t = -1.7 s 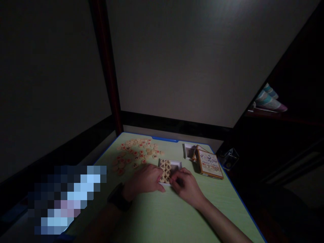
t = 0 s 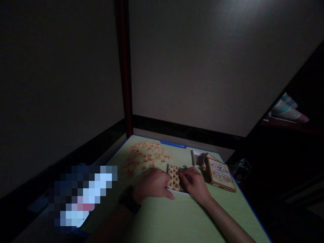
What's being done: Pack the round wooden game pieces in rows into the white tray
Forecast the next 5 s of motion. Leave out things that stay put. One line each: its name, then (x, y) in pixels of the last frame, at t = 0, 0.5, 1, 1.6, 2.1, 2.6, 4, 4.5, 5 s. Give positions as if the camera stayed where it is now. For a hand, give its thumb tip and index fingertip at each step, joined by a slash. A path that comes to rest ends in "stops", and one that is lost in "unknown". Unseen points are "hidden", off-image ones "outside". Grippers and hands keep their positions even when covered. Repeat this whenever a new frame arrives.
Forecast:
left hand: (171, 199)/(164, 190) (153, 165)/(152, 164) (146, 163)/(144, 164) (146, 165)/(145, 162) (125, 145)/(129, 149) (128, 171)/(130, 171) (138, 166)/(140, 168) (137, 164)/(141, 165) (136, 171)/(136, 170)

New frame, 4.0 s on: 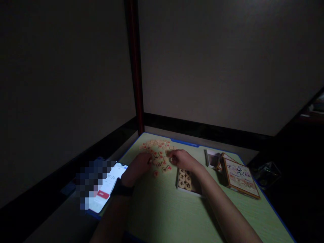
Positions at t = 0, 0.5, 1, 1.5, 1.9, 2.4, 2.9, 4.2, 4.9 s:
left hand: (149, 162)/(152, 164) (148, 161)/(152, 162) (147, 167)/(148, 166) (137, 156)/(137, 156) (138, 159)/(139, 160) (139, 157)/(140, 159) (139, 161)/(143, 161) (137, 147)/(140, 148) (140, 147)/(142, 148)
right hand: (174, 160)/(168, 159) (173, 161)/(167, 159) (168, 161)/(164, 163) unknown

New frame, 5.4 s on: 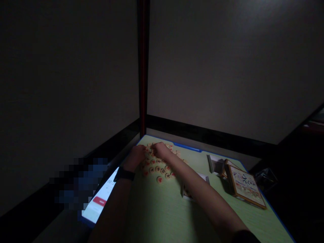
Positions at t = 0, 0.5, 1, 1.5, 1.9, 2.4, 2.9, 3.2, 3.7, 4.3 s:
right hand: (157, 152)/(151, 151) (159, 152)/(153, 152) (161, 148)/(159, 149) (158, 148)/(156, 148) (157, 149)/(154, 148) (160, 149)/(156, 151) (160, 147)/(158, 145) (159, 149)/(156, 145) (162, 148)/(158, 148) (165, 143)/(161, 144)

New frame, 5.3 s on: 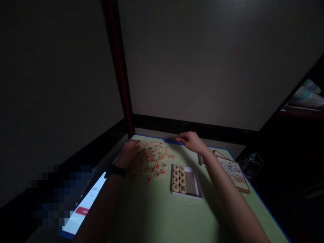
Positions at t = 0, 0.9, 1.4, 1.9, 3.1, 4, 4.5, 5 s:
round wooden game piece: hidden hidden hidden hidden (157, 144) (188, 173) stops
right hand: (179, 140)/(175, 142) (173, 158)/(169, 159) (171, 163)/(163, 167) (177, 154)/(171, 155) (160, 149)/(160, 148) (194, 174)/(187, 175) (190, 173)/(189, 172) (192, 173)/(189, 172)

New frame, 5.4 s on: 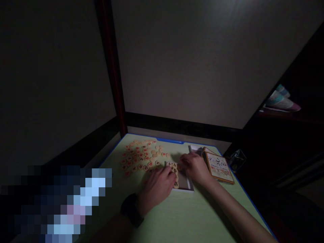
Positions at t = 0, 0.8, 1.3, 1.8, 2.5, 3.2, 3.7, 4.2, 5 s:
round wooden game piece: hidden (154, 138) (178, 148) (180, 167) stops
left hand: (173, 179)/(174, 179) (173, 178)/(173, 178) (174, 178)/(173, 179) (173, 177)/(173, 179) (173, 178)/(173, 179) (138, 151)/(137, 153) (139, 155)/(141, 154) (132, 151)/(135, 146) (121, 154)/(123, 149)
right hand: (183, 160)/(179, 161) (157, 143)/(153, 140) (177, 152)/(175, 146) (183, 168)/(177, 165) (182, 167)/(177, 163) (183, 169)/(178, 161) (189, 158)/(185, 157) (188, 158)/(183, 158) (144, 146)/(140, 144)

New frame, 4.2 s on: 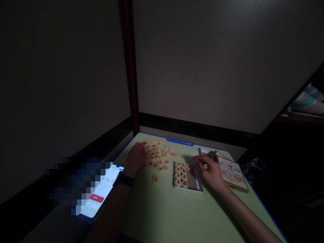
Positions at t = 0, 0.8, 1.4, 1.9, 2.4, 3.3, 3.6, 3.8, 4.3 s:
round wooden game piece: hidden hidden hidden hidden hidden (144, 142) (132, 136) (129, 136) (131, 138)
left hand: (143, 149)/(146, 145) (133, 150)/(135, 147) (130, 154)/(135, 150) (133, 152)/(135, 150) (132, 148)/(135, 145) (146, 143)/(144, 139) (136, 137)/(133, 135) (133, 136)/(130, 134) (136, 138)/(132, 135)
right hand: (197, 160)/(193, 159) (154, 145)/(151, 143) (161, 144)/(159, 144) (161, 144)/(159, 143) (159, 144)/(157, 145) (167, 141)/(162, 142) (165, 151)/(164, 153) (161, 150)/(161, 151) (163, 150)/(160, 152)

